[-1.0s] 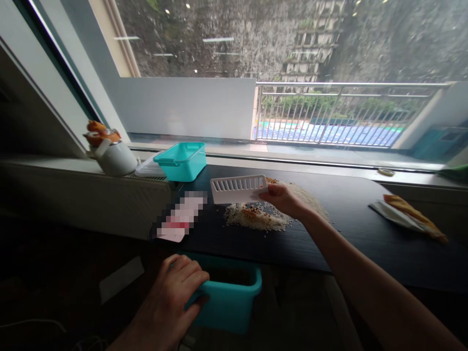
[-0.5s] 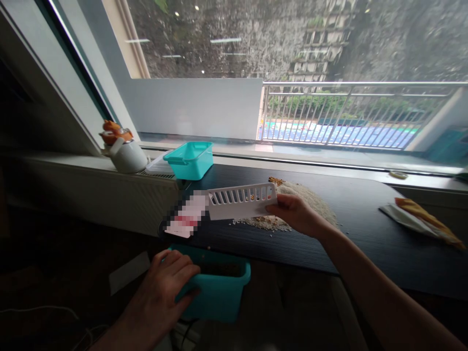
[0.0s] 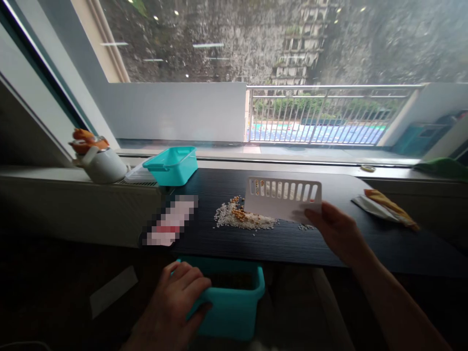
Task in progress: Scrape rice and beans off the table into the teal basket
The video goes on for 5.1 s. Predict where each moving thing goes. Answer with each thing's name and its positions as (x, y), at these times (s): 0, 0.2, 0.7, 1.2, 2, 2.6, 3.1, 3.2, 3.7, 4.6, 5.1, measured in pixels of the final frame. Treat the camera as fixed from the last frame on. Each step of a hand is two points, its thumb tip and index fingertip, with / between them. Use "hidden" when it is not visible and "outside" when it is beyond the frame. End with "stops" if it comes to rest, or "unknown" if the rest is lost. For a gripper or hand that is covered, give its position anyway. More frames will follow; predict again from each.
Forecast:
white slotted plastic scraper: (283, 200) (290, 203) (297, 210) (297, 212) (303, 247) (295, 212) (284, 208) (282, 210) (272, 228) (278, 210) (280, 213)
teal basket with beans: (222, 295) (245, 297) (248, 297) (252, 298) (252, 299) (240, 296) (241, 295) (241, 295) (236, 298) (244, 292) (249, 291)
small pile of rice and beans: (243, 216) (244, 216) (243, 216) (242, 216) (242, 215) (240, 215) (239, 216) (237, 216) (236, 213) stops
left hand: (200, 295)/(211, 292) (222, 297)/(233, 295) (228, 295)/(240, 292) (232, 294)/(243, 293) (230, 296)/(240, 295) (219, 292)/(230, 290) (220, 292)/(232, 290) (221, 291)/(232, 289) (214, 295)/(225, 291) (221, 298)/(235, 296) (222, 303)/(232, 296)
right hand: (302, 212)/(298, 208) (310, 213)/(307, 211) (319, 222)/(313, 219) (321, 224)/(314, 220) (332, 261)/(323, 249) (316, 228)/(311, 222) (304, 220)/(299, 215) (303, 221)/(298, 216) (299, 240)/(292, 232) (299, 218)/(294, 214) (299, 222)/(295, 218)

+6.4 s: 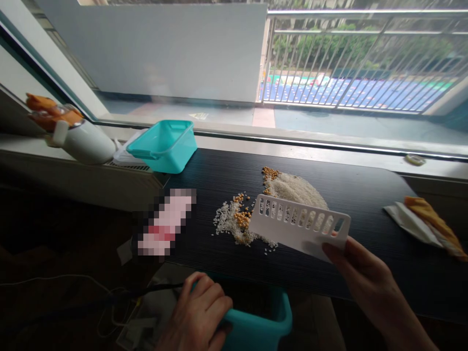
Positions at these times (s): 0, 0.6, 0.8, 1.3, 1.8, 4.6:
white slotted plastic scraper: (299, 225) (295, 228) (298, 224) (284, 268) (227, 315) (218, 316)
teal basket with beans: (245, 317) (243, 315) (243, 314) (233, 311) outside (225, 321)
small pile of rice and beans: (238, 219) (236, 219) (236, 219) (248, 223) stops
left hand: (216, 315)/(232, 313) (213, 315)/(229, 314) (216, 312)/(229, 310) (209, 322)/(223, 326) outside (158, 240)/(176, 231)
right hand: (322, 245)/(316, 233) (319, 245)/(316, 233) (323, 245)/(317, 233) (312, 287)/(300, 272) (259, 325)/(244, 321) (264, 327)/(262, 302)

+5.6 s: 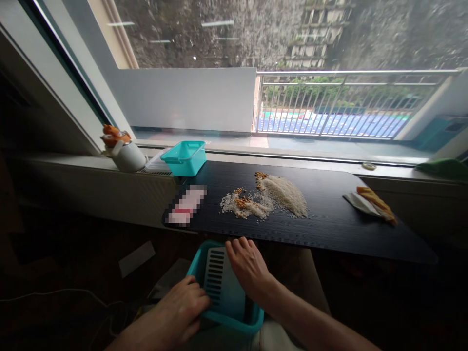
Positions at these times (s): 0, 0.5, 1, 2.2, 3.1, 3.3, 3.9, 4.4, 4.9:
white slotted plastic scraper: (224, 282) (253, 244) (272, 200) (266, 206) (268, 199) (266, 202) (257, 213) (280, 203) (274, 203)
teal basket with beans: (225, 291) (226, 278) (234, 277) (232, 277) (230, 274) (230, 273) (229, 273) (234, 274) (234, 274)
small pile of rice and beans: (246, 205) (246, 205) (236, 202) (232, 200) (234, 202) (233, 202) (231, 199) (239, 202) (237, 202)
left hand: (194, 321)/(203, 321) (201, 307)/(204, 311) (211, 305)/(208, 311) (202, 306)/(207, 312) (200, 298)/(209, 302) (199, 296)/(209, 302) (199, 294)/(209, 300) (203, 296)/(211, 302) (206, 294)/(213, 300)
right hand: (235, 254)/(229, 249) (279, 236)/(276, 240) (290, 205)/(288, 203) (286, 209)/(284, 207) (286, 204)/(284, 202) (284, 206)/(283, 204) (278, 215)/(275, 213) (299, 208)/(297, 205) (293, 207)/(291, 206)

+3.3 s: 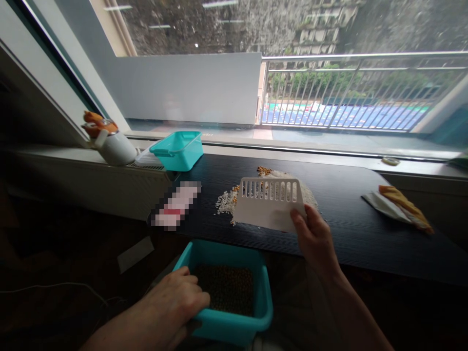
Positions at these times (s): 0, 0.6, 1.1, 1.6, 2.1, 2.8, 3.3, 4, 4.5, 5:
white slotted plastic scraper: (269, 203) (258, 216) (286, 204) (279, 204) (275, 210) (275, 217) (278, 205) (271, 206) (269, 209) (257, 221)
left hand: (183, 320)/(195, 329) (184, 317)/(195, 326) (189, 320)/(198, 329) (192, 318)/(200, 327) (191, 319)/(198, 328) (188, 317)/(197, 325) (189, 314)/(198, 323) (188, 316)/(197, 323) (189, 313)/(197, 321) (191, 314)/(196, 322)
right hand: (292, 210)/(289, 206) (283, 221)/(280, 217) (310, 213)/(307, 208) (303, 211)/(300, 208) (299, 215)/(296, 212) (299, 229)/(297, 225) (299, 215)/(298, 210) (293, 215)/(292, 212) (290, 217)/(289, 214) (276, 236)/(277, 228)

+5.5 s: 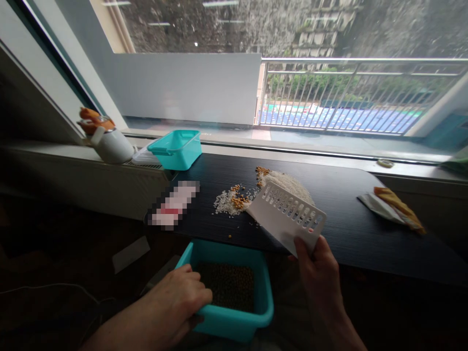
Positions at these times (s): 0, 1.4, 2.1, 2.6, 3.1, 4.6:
white slotted plastic scraper: (287, 214) (278, 208) (278, 213) (272, 224) (284, 212) (265, 209)
left hand: (190, 314)/(197, 323) (192, 311)/(202, 318) (193, 310)/(201, 319) (193, 309)/(203, 318) (191, 312)/(199, 321) (177, 311)/(212, 298)
right hand: (295, 236)/(299, 233) (293, 224)/(293, 220) (295, 230)/(294, 225) (291, 243)/(288, 233) (297, 230)/(297, 227) (282, 225)/(280, 219)

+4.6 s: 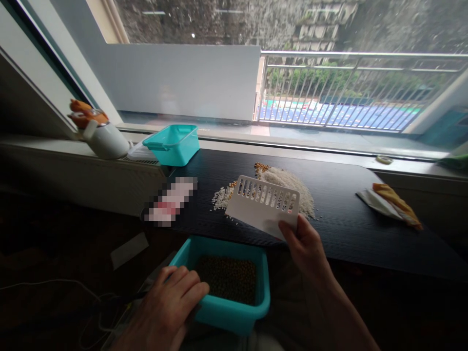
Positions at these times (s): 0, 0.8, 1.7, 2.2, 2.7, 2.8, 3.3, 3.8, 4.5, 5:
white slotted plastic scraper: (264, 206) (266, 208) (210, 211) (207, 224) (280, 210) (290, 205) (282, 193) (284, 201) (281, 210) (270, 222)
teal basket with beans: (222, 283) (223, 278) (174, 272) (162, 274) (215, 279) (222, 279) (238, 281) (239, 282) (239, 284) (231, 283)
small pile of rice and beans: (224, 198) (225, 197) (240, 199) (240, 199) (233, 196) (235, 197) (234, 196) (234, 196) (232, 197) (230, 195)
left hand: (174, 308)/(210, 294) (182, 298)/(214, 288) (130, 293)/(159, 283) (117, 300)/(147, 288) (176, 290)/(202, 285) (187, 288)/(209, 286) (204, 289)/(226, 289) (204, 290)/(226, 292) (202, 291)/(225, 293) (192, 291)/(216, 290)
right hand: (281, 222)/(279, 216) (283, 226)/(281, 218) (227, 230)/(226, 223) (227, 240)/(224, 232) (292, 233)/(291, 226) (302, 229)/(302, 223) (297, 211)/(295, 205) (301, 217)/(298, 213) (301, 226)/(297, 219) (289, 240)/(283, 230)

